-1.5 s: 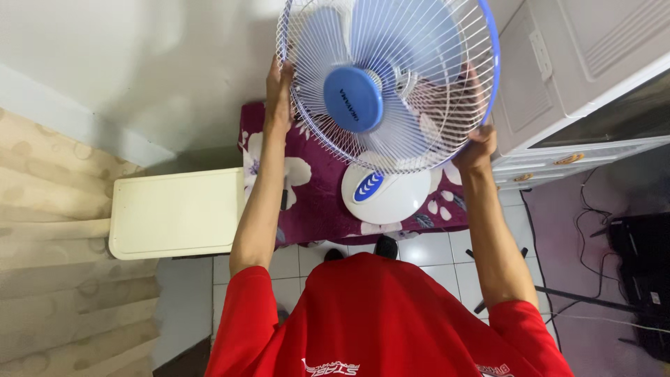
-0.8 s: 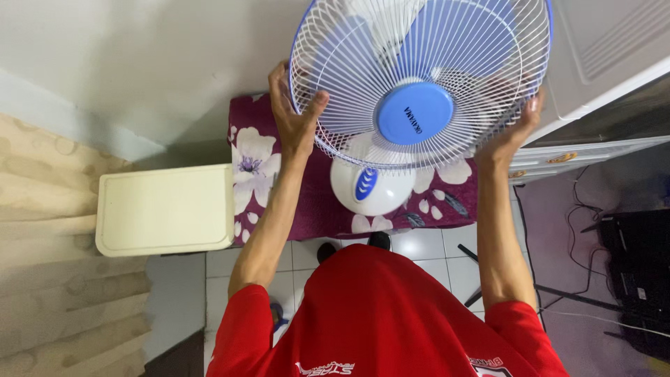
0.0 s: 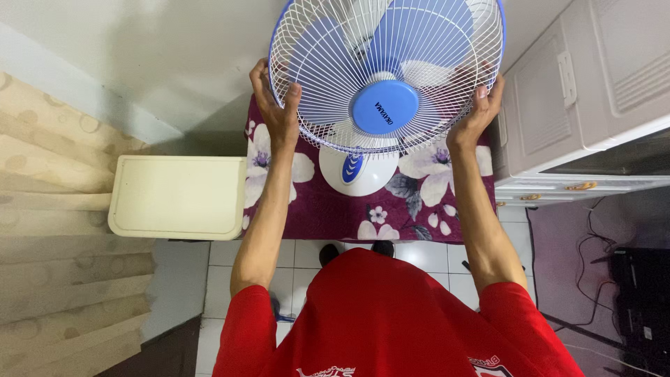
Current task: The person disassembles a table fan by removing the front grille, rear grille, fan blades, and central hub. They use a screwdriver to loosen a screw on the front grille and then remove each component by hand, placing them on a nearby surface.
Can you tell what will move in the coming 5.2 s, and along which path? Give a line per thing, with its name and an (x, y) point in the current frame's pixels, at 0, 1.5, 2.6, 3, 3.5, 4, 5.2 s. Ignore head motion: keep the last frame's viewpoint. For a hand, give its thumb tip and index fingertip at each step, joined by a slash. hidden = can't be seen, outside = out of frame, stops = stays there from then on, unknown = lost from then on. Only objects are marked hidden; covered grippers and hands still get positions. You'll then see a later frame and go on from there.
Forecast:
black-handled screwdriver: (285, 188) (285, 188) (285, 188) (285, 188) (285, 188) (279, 193) (316, 168)
left hand: (297, 86)/(269, 60) (305, 88)/(277, 47) (299, 106)/(272, 78) (299, 179)/(291, 168) (288, 213)/(282, 209) (286, 205)/(276, 200) (289, 188)/(289, 179)
right hand: (482, 86)/(482, 65) (491, 79)/(494, 68) (478, 120)/(495, 103) (414, 166)/(414, 160) (346, 193)/(345, 189) (292, 235)/(293, 222) (308, 183)/(309, 174)

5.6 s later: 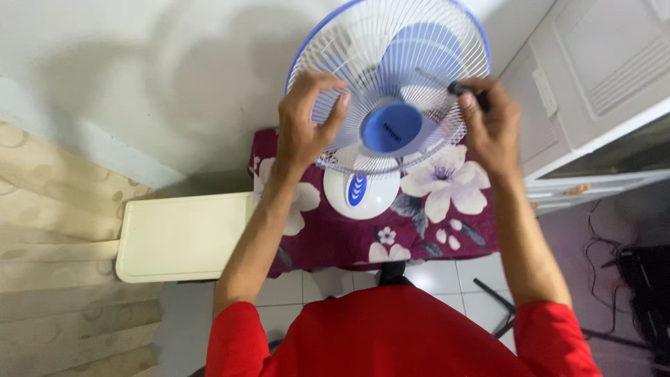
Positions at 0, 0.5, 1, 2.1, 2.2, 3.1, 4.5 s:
black-handled screwdriver: (452, 87) (457, 5) (447, 11) (445, 7) stops
left hand: (343, 99)/(338, 90) (396, 14)/(392, 4) (393, 10)/(393, 7) outside outside outside (392, 2)/(389, 2)
right hand: (462, 96)/(462, 88) (468, 7)/outside (460, 10)/(453, 9) (455, 4)/(454, 11) (457, 3)/(459, 9) outside/(456, 0) (450, 0)/(455, 13)

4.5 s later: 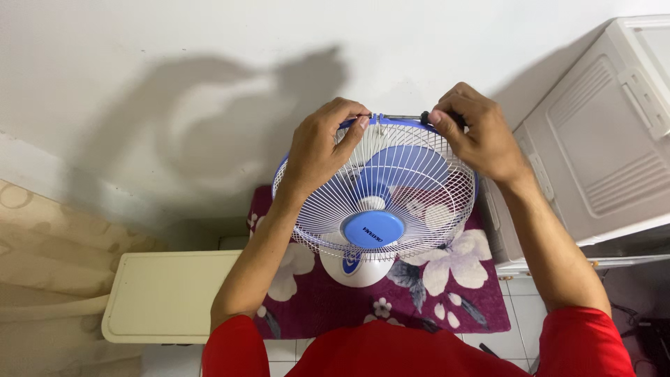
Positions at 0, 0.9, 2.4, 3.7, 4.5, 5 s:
right hand: (427, 118)/(435, 125) (427, 120)/(434, 121) (429, 128)/(441, 114) (432, 129)/(445, 118) (430, 131)/(446, 119) (426, 132)/(440, 117)

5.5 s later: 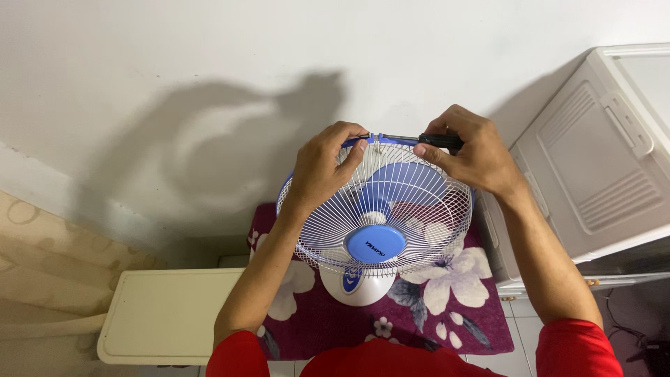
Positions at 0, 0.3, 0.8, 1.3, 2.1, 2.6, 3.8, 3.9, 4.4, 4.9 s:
white wire front grille with blue cap: (375, 230) (375, 230) (375, 230) (375, 230) (375, 230) (375, 230) (375, 230) (375, 230) (371, 239) (376, 255)
black-handled screwdriver: (423, 139) (422, 140) (421, 139) (423, 138) (437, 133) (419, 197) (429, 189) (428, 191) (424, 206) (438, 233)
left hand: (364, 143)/(363, 136) (364, 143)/(363, 136) (364, 144)/(362, 135) (364, 142)/(362, 135) (363, 142)/(361, 135) (357, 151)/(350, 146) (369, 203)/(351, 177) (370, 204)/(350, 171) (375, 220)/(341, 159) (365, 217)/(333, 194)
right hand: (419, 152)/(433, 142) (419, 151)/(430, 135) (416, 152)/(432, 140) (420, 135)/(429, 139) (426, 143)/(442, 127) (404, 186)/(408, 169) (403, 199)/(419, 161) (403, 199)/(420, 165) (401, 216)/(420, 184) (409, 245)/(430, 213)

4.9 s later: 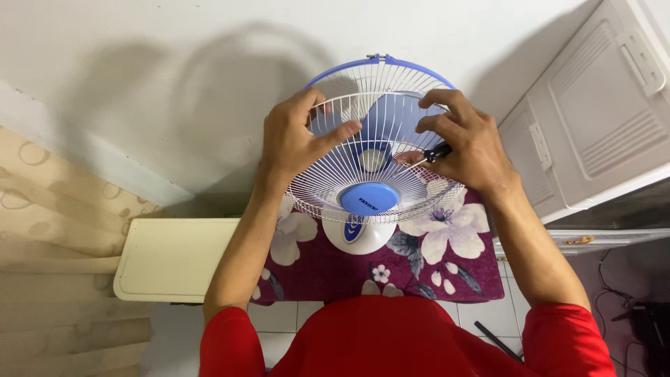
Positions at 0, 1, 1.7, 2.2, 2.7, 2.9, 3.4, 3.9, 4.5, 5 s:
white wire front grille with blue cap: (370, 183) (349, 239) (308, 287) (277, 294) (286, 283) (293, 279) (300, 276) (293, 293) (217, 313) (165, 287)
black-handled screwdriver: (428, 157) (438, 217) (308, 370) (321, 324) (369, 290) (365, 290) (352, 284) stops
left hand: (359, 130)/(329, 113) (336, 196)/(310, 209) (256, 314)/(233, 274) (234, 336)/(214, 308) (227, 321)/(220, 308) (234, 314)/(228, 300) (236, 311)/(230, 296) (246, 351)/(218, 342) outside (143, 353)/(111, 350)
right hand: (400, 164)/(422, 132) (420, 237)/(413, 221) (307, 372)/(302, 362) (305, 331)/(313, 315) (368, 288)/(367, 280) (364, 282)/(362, 276) (367, 272)/(361, 271) (353, 314)/(352, 291) (274, 317)/(275, 298) (211, 295)/(219, 271)

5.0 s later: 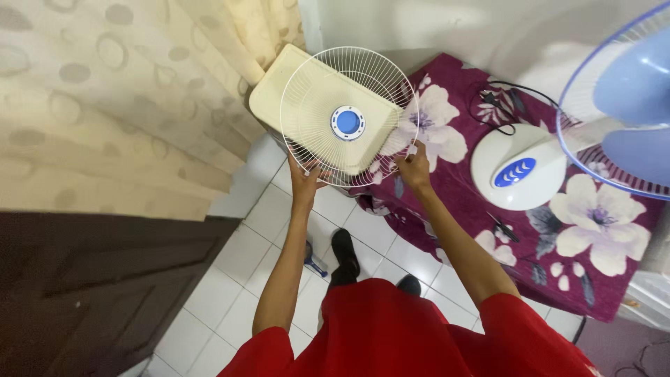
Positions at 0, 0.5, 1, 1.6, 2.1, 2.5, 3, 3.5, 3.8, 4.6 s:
blue and white table fan: (602, 126) (602, 126) (602, 126) (602, 126) (602, 126) (602, 126) (613, 107) (615, 117) stops
left hand: (318, 168)/(290, 145) (309, 140)/(287, 121) (310, 143)/(293, 133) (339, 112)/(324, 95) outside outside outside outside outside outside
right hand: (397, 157)/(412, 140) (379, 143)/(391, 132) (378, 139)/(396, 126) (661, 194)/outside outside outside outside outside outside outside

